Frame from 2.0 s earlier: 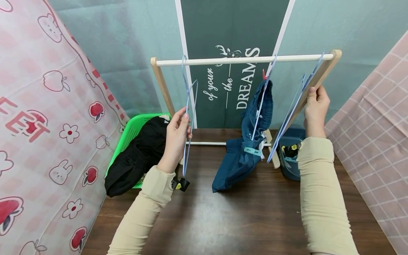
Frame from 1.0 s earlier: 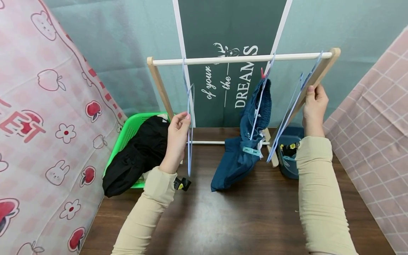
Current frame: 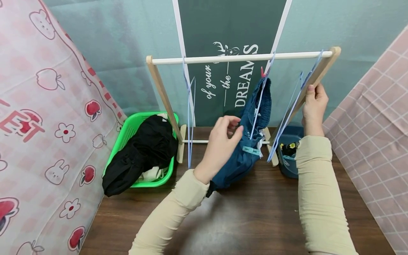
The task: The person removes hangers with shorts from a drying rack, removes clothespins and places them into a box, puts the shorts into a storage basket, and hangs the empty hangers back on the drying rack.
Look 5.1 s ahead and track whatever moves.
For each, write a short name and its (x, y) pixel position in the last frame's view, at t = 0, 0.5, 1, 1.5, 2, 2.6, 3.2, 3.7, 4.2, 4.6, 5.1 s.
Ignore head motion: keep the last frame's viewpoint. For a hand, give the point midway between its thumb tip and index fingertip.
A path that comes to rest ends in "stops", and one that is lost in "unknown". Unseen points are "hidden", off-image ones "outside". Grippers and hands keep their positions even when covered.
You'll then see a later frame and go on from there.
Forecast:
teal shorts with white drawstring: (250, 140) (250, 140) (251, 146) (252, 140) (255, 118) (239, 136) (197, 117) (160, 113) (142, 124) (137, 134) (136, 137)
light blue wire hanger: (258, 106) (261, 107) (262, 106) (259, 103) (246, 98) (224, 118) (143, 113) (104, 119) (86, 127) stops
red clothespin: (263, 72) (263, 72) (263, 72) (264, 69) (274, 52) (262, 90) (178, 68) (114, 72) (85, 83) (88, 91) (88, 93)
turquoise clothespin: (252, 151) (252, 151) (260, 153) (250, 153) (223, 154) (176, 157) (133, 160) (114, 168) (102, 179) (99, 184) (99, 184)
left hand: (247, 124) (264, 127) (270, 126) (264, 118) (241, 117) (201, 131) (131, 128) (97, 141) (82, 152) (79, 155) (80, 155)

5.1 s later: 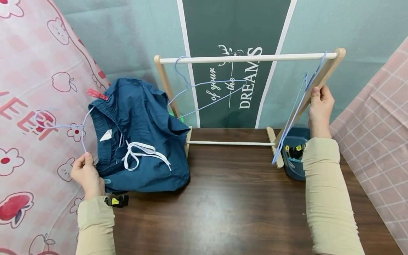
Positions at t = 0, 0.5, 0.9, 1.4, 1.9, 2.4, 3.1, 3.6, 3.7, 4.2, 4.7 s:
teal shorts with white drawstring: (142, 137) (137, 141) (127, 128) (110, 118) (131, 131) (139, 143) (141, 146) (142, 149) (141, 150) (139, 152) (139, 155)
light blue wire hanger: (94, 130) (92, 130) (80, 118) (74, 108) (102, 126) (120, 134) (123, 136) (129, 138) (129, 139) (121, 146) (119, 150)
red clothespin: (98, 95) (90, 98) (76, 79) (67, 62) (109, 88) (133, 104) (139, 106) (148, 110) (150, 112) (142, 117) (144, 123)
turquoise clothespin: (106, 181) (109, 179) (107, 170) (99, 164) (102, 179) (107, 186) hidden hidden hidden hidden hidden
left hand: (89, 154) (88, 153) (81, 142) (73, 133) (89, 148) (103, 152) (110, 151) (114, 154) (115, 156) (103, 160) (104, 164)
right hand: (321, 81) (322, 81) (321, 81) (321, 81) (322, 80) (322, 80) (335, 77) (259, 74) (239, 83) (196, 110) (178, 121)

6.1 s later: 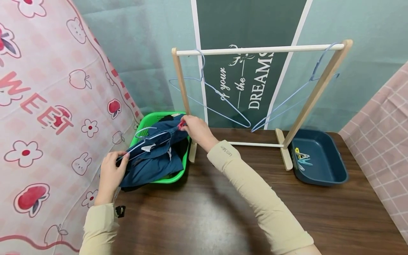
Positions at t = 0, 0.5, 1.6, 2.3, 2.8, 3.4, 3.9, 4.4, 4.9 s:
light blue wire hanger: (147, 142) (146, 142) (147, 137) (142, 135) (140, 135) (128, 134) (132, 134) (137, 132) (141, 133)
red clothespin: (182, 125) (182, 123) (199, 125) (251, 135) (300, 144) (302, 157) (303, 159) (304, 162) (305, 166)
left hand: (127, 155) (110, 164) (119, 158) (115, 159) (114, 162) (110, 165) (110, 161) (112, 161) (121, 169)
right hand: (183, 125) (183, 125) (202, 125) (253, 137) (305, 143) (312, 163) (314, 159) (307, 146) (289, 140)

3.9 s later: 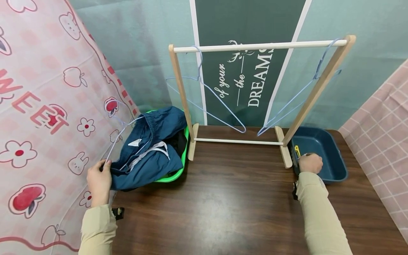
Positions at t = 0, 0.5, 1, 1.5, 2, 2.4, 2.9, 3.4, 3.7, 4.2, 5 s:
teal shorts with white drawstring: (148, 149) (150, 152) (150, 152) (151, 151) (149, 149) (152, 146) (156, 148) (159, 153) (159, 154) (159, 154) (157, 149)
light blue wire hanger: (129, 132) (135, 131) (139, 132) (137, 129) (142, 124) (152, 117) (167, 111) (171, 109) (171, 110) (171, 110) (163, 112)
turquoise clothespin: hidden hidden (109, 172) (101, 160) (105, 144) (114, 132) (138, 124) (147, 129) (147, 132) (147, 132) (158, 124)
left hand: (107, 161) (109, 160) (118, 168) (105, 157) (108, 150) (114, 138) (135, 130) (144, 135) (144, 137) (144, 136) (134, 135)
right hand: (314, 157) (307, 144) (288, 139) (273, 136) (238, 143) (201, 139) (162, 124) (148, 128) (152, 133) (155, 132) (166, 122)

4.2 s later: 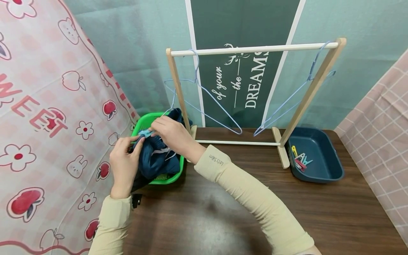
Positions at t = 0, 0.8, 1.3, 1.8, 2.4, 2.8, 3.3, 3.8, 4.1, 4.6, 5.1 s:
teal shorts with white drawstring: (157, 155) (155, 150) (152, 150) (151, 151) (153, 152) (153, 152) (155, 152) (156, 151) (156, 151) (153, 146) (154, 149)
light blue wire hanger: (169, 112) (162, 114) (150, 120) (143, 124) (143, 127) (143, 129) (143, 131) (146, 127) (145, 126) (139, 122) (147, 123)
turquoise clothespin: (146, 133) (157, 125) (184, 102) (228, 83) (340, 116) (316, 138) (300, 155) (299, 158) (299, 159) (298, 162) (298, 162)
left hand: (143, 138) (132, 136) (121, 142) (120, 144) (122, 143) (121, 146) (123, 147) (131, 143) (129, 143) (119, 146) (127, 148)
right hand: (153, 133) (164, 124) (190, 101) (242, 81) (350, 116) (331, 139) (306, 158) (304, 158) (305, 152) (281, 141) (220, 147)

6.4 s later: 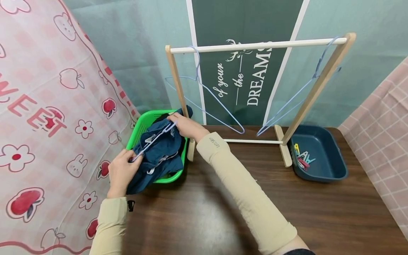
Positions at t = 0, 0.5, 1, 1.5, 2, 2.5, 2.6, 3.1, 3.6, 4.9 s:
light blue wire hanger: (155, 138) (153, 136) (142, 139) (138, 138) (135, 141) (135, 142) (135, 142) (138, 140) (144, 140) (133, 135)
left hand: (139, 159) (148, 149) (128, 156) (130, 143) (125, 147) (126, 148) (127, 148) (130, 146) (138, 156) (122, 155)
right hand: (175, 123) (166, 121) (173, 108) (167, 110) (168, 104) (176, 97) (177, 98) (187, 100) (194, 101) (188, 118)

